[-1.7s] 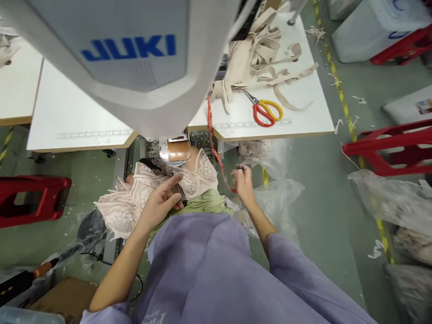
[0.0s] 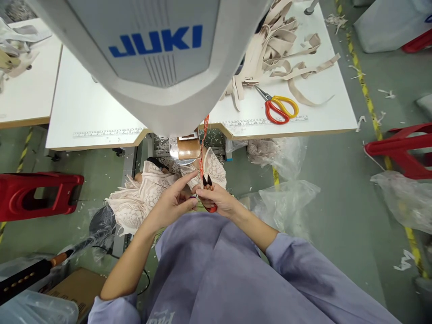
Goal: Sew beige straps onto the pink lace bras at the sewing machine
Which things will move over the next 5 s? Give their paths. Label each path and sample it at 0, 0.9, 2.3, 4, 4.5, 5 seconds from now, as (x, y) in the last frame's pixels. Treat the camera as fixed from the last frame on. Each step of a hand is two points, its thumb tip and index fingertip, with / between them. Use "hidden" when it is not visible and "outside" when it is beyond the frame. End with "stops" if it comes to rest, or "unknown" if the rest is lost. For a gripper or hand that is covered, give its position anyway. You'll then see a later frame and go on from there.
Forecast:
pink lace bra: (208, 171) (205, 172) (195, 185) hidden hidden (181, 210)
thread snips on red cord: (208, 187) (210, 184) (202, 171) hidden hidden hidden
left hand: (199, 200)/(198, 173) (190, 189)/(189, 184) (189, 164)/(186, 166) unknown
right hand: (195, 190)/(193, 194) (194, 185)/(197, 192) (190, 171)/(187, 168) unknown

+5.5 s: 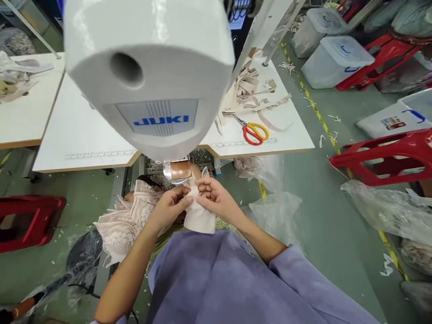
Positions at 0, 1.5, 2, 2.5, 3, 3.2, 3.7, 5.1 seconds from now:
pink lace bra: (200, 209) (197, 200) (203, 204) (209, 210) (201, 186) (197, 183) (194, 181) (192, 181)
left hand: (193, 197)/(194, 197) (160, 205)/(156, 214) (174, 196)/(172, 211) (192, 189)/(192, 205) (181, 183)/(182, 177) (178, 178)/(178, 173) (175, 174)/(175, 170) (168, 177)/(169, 173)
right hand: (197, 199)/(195, 184) (218, 42)/(230, 26) (229, 73)/(235, 73) (208, 190)/(193, 189) (192, 156)/(195, 158) (187, 151)/(189, 152) (183, 145)/(190, 150) (183, 146)/(183, 149)

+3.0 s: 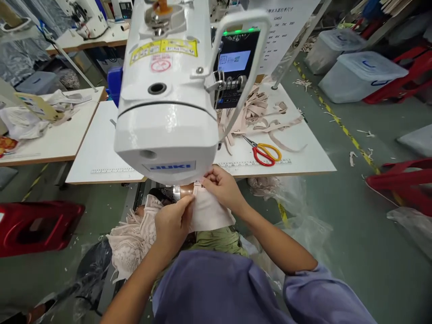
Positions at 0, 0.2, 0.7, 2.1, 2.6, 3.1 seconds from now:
pink lace bra: (208, 209) (204, 205) (201, 203) stops
left hand: (189, 204)/(191, 198) (186, 199)/(187, 193) (183, 195)/(184, 190) (177, 197)/(179, 193) (184, 197)/(185, 194) (178, 198)/(182, 194)
right hand: (199, 179)/(203, 180) (195, 174)/(198, 174) (192, 168)/(198, 173) (191, 169)/(192, 171) (195, 168)/(196, 170) (198, 170)/(199, 174)

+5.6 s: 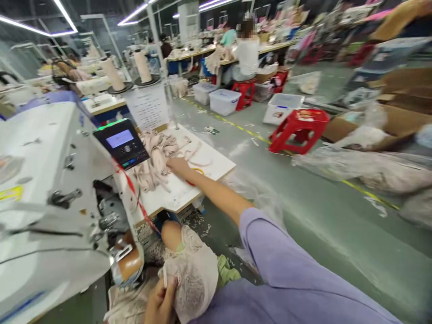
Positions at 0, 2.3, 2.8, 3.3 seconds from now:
pink lace bra: (192, 274) hidden hidden (153, 304)
beige strap: (162, 164) hidden hidden (146, 260)

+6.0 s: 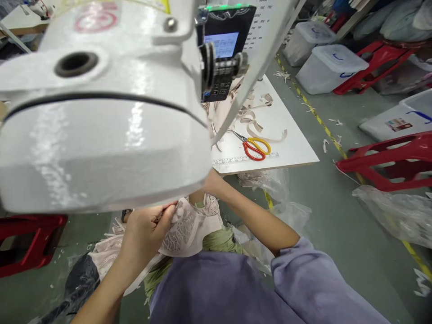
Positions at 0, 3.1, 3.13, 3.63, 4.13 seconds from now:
pink lace bra: (189, 227) (191, 215) (190, 215) (183, 216) (182, 212)
left hand: (174, 206)/(179, 203) (169, 211)/(162, 199) (166, 209)/(160, 198) (150, 200)/(157, 207) (152, 200)/(156, 201)

